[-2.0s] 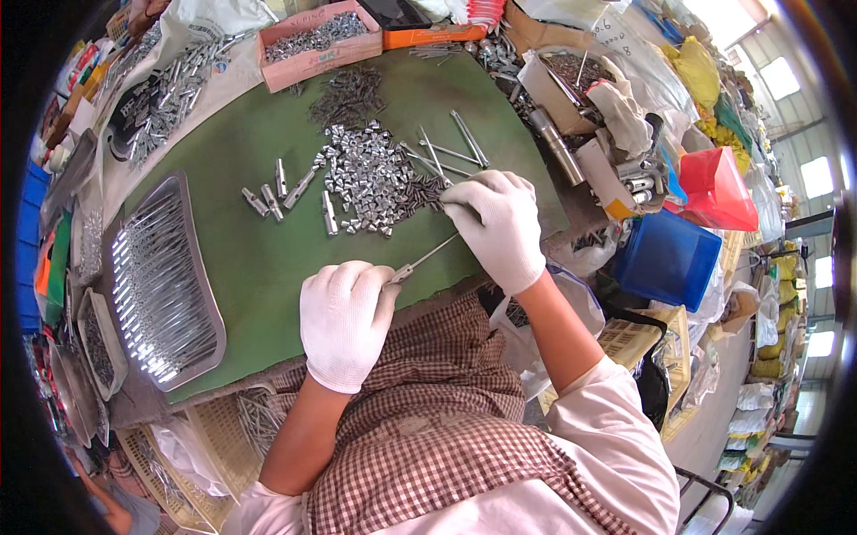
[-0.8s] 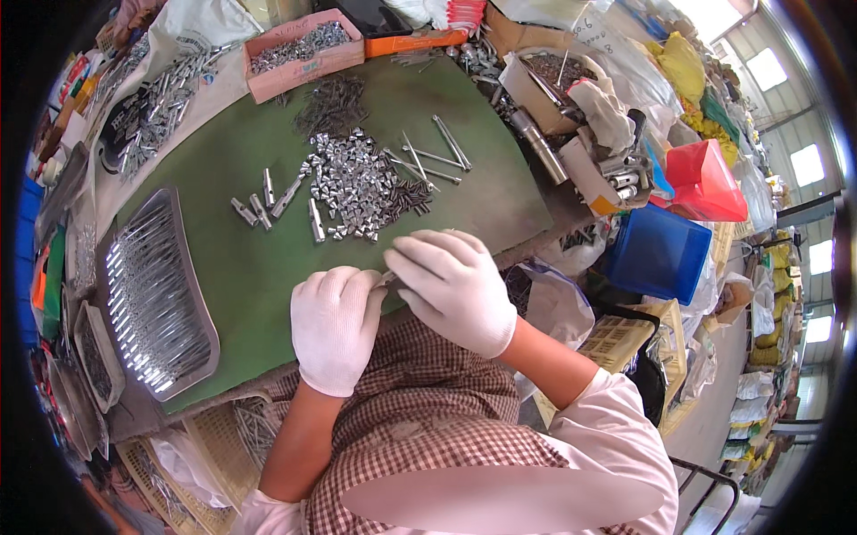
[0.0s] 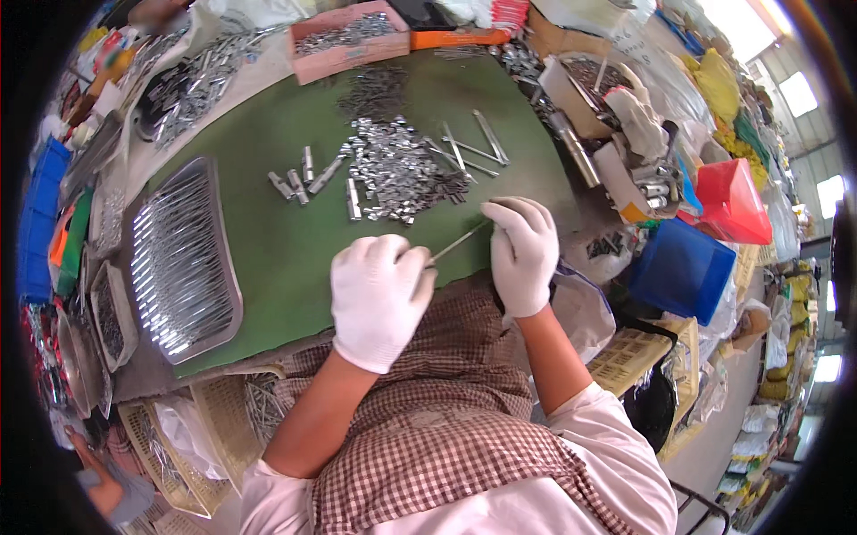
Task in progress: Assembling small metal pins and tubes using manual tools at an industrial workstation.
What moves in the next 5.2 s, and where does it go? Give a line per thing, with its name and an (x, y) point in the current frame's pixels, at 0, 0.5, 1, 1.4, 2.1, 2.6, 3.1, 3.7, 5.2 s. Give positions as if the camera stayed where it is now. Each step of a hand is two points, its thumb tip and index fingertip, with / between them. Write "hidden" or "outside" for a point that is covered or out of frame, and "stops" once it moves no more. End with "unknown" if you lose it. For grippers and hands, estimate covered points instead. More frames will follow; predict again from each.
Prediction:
short slotted metal tube: (427, 262) (160, 230) (144, 224) hidden hidden hidden hidden hidden hidden
thin metal rod: (459, 241) (184, 219) (173, 209) hidden hidden hidden hidden hidden hidden
short slotted metal tube: (280, 185) (280, 185) (280, 185) (287, 191) (414, 264) (422, 266) (422, 272) stops
thin metal rod: (455, 148) (455, 148) (455, 148) (455, 148) (454, 134) (479, 239) (459, 256) (451, 258) (438, 266)
left hand: (424, 274)/(423, 260) (170, 238)/(166, 228) (142, 239)/(150, 228) (271, 198)/(284, 187) (415, 281)/(411, 248) (419, 282)/(419, 258) (416, 283)/(412, 271) stops
right hand: (502, 229)/(490, 207) (511, 232)/(498, 209) (510, 233)/(497, 212) (498, 232)/(488, 212) (464, 147)/(475, 146) (489, 243)/(480, 225) (481, 264)/(471, 253) (473, 243)/(471, 237) (445, 271)/(435, 262)

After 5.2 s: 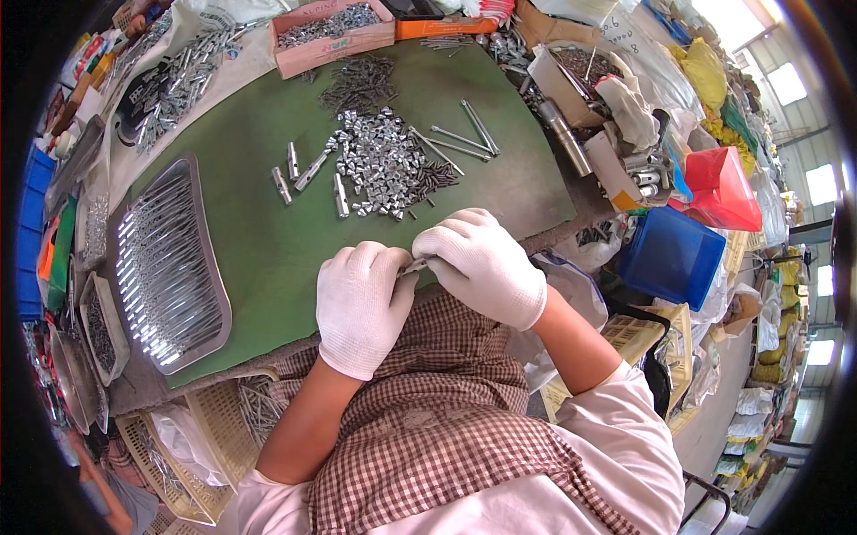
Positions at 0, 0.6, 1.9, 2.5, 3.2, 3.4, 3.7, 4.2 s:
short slotted metal tube: (411, 267) (402, 273) (417, 262) (375, 276) (120, 228) hidden hidden hidden
thin metal rod: (427, 259) hidden (455, 244) (425, 260) (152, 203) hidden hidden hidden
short slotted metal tube: (281, 185) (281, 185) (281, 185) (281, 185) (281, 185) (281, 185) (282, 176) (401, 265)
thin metal rod: (458, 148) (458, 148) (458, 148) (459, 144) (485, 169) (503, 159) (493, 183) (445, 239)
thick steel cylindrical hammering tool: (565, 138) (565, 138) (498, 237) (584, 171) stops
left hand: (405, 279)/(400, 264) (401, 277)/(399, 263) (410, 276)/(408, 261) (362, 278)/(360, 272) (118, 237)/(123, 224) (182, 206)/(196, 190) (274, 199)/(282, 196) (386, 275)/(390, 260)
right hand: (434, 264)/(424, 255) (422, 281)/(420, 271) (494, 272)/(512, 211) (479, 153)/(487, 147) (509, 189)/(500, 177) (513, 193)/(501, 176) (495, 191)/(496, 175) (459, 241)/(448, 227)

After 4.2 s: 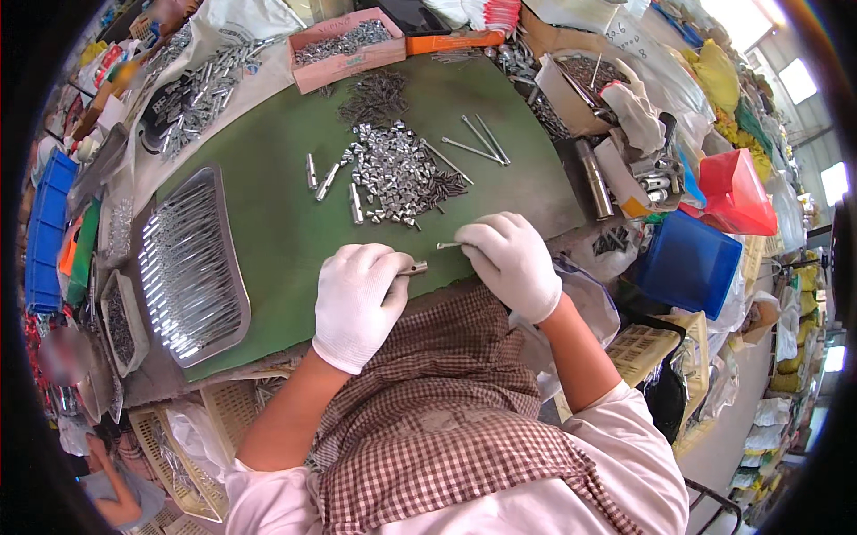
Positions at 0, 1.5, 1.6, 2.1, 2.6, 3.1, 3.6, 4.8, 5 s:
thin metal rod: (454, 245) (433, 255) hidden hidden hidden hidden hidden hidden hidden
left hand: (400, 279)/(404, 265) (414, 276)/(413, 267) (410, 277)/(405, 276) (443, 259)/(432, 260) (439, 255)/(429, 258) (440, 254)/(427, 253) stops
right hand: (470, 248)/(459, 234) (444, 265)/(433, 251) (437, 268)/(426, 253) (455, 248)/(440, 233) (450, 242)/(434, 231) (454, 241)/(446, 231) (450, 236)/(444, 225) (446, 238)/(455, 224) (442, 241)/(446, 224)

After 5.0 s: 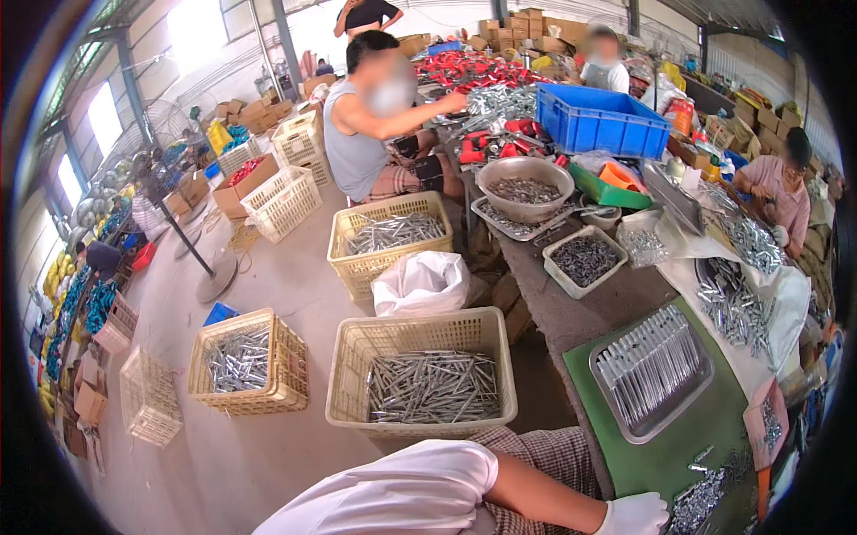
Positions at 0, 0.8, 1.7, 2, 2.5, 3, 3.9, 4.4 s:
right hand: outside (689, 510)/(696, 503) unknown

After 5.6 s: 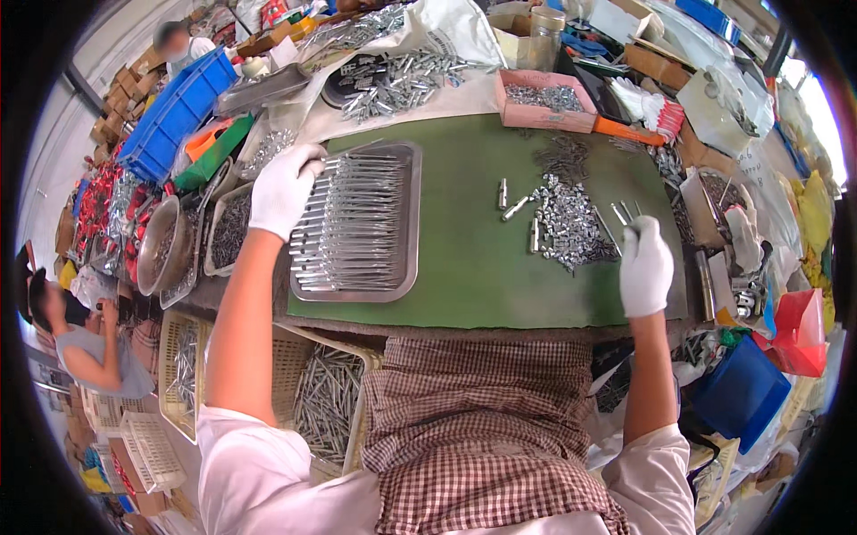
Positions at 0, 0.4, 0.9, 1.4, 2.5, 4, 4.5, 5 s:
short slotted metal tube: (319, 160) (341, 150) hidden hidden hidden hidden hidden hidden
thin metal rod: (355, 147) (373, 148) hidden hidden hidden hidden hidden hidden
short slotted metal tube: (502, 194) (502, 194) (494, 190) (548, 299) (546, 296) hidden hidden hidden
short slotted metal tube: (514, 207) (514, 207) (514, 207) (514, 207) (514, 207) (549, 298) (549, 290) (561, 302)
thin metal rod: (621, 218) (626, 263) (626, 262) (606, 291) (687, 322) (587, 301) (588, 298) (594, 298)
left hand: (319, 166)/(319, 159) (343, 159)/(355, 151) (482, 195)/(485, 194) (535, 312)/(538, 287) (537, 311)/(547, 284) (527, 311)/(536, 290) (531, 310)/(542, 278) (544, 318)/(549, 299)
right hand: (627, 234)/(631, 232) (632, 285)/(633, 275) (623, 283)/(628, 273) (605, 307)/(606, 298) (641, 322)/(649, 304) (586, 317)/(583, 306) (587, 314)/(585, 304) (592, 313)/(592, 304)

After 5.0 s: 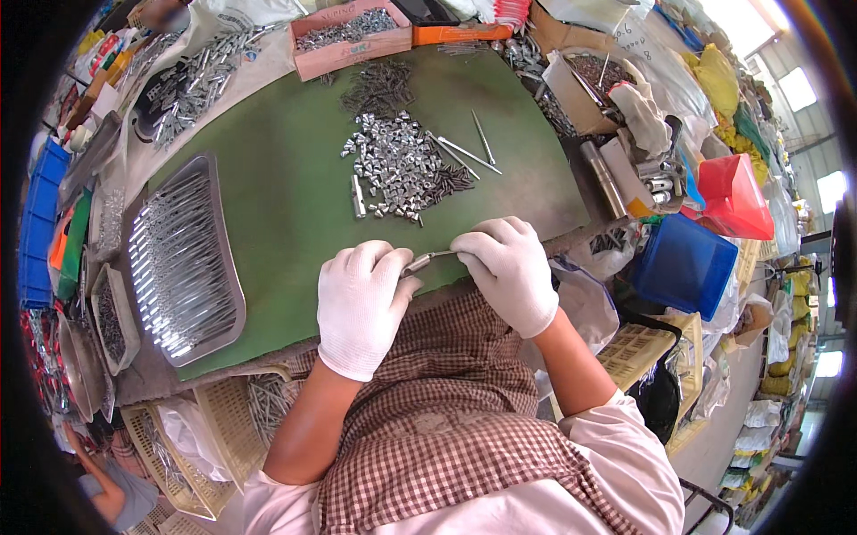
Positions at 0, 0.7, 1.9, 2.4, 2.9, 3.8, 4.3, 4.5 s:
thin metal rod: (447, 253) (436, 251) (428, 254) (443, 245) (458, 237) (461, 229) (468, 252) (310, 235)
thick steel cylindrical hammering tool: (603, 179) (603, 179) (603, 179) (603, 179) (591, 176) (454, 274) (596, 177) (596, 177)
left hand: (409, 282)/(405, 260) (405, 282)/(405, 260) (406, 277)/(406, 255) (401, 278)/(401, 268) (406, 274)/(407, 253) (408, 272)/(407, 252) (423, 261)/(413, 264) (265, 270)/(261, 257)
right hand: (466, 255)/(461, 246) (456, 247)/(450, 242) (440, 254)/(431, 249) (424, 272)/(423, 264) (588, 192)/(603, 158) (461, 299)/(467, 236) (551, 194)/(552, 162) (516, 206)/(513, 184)

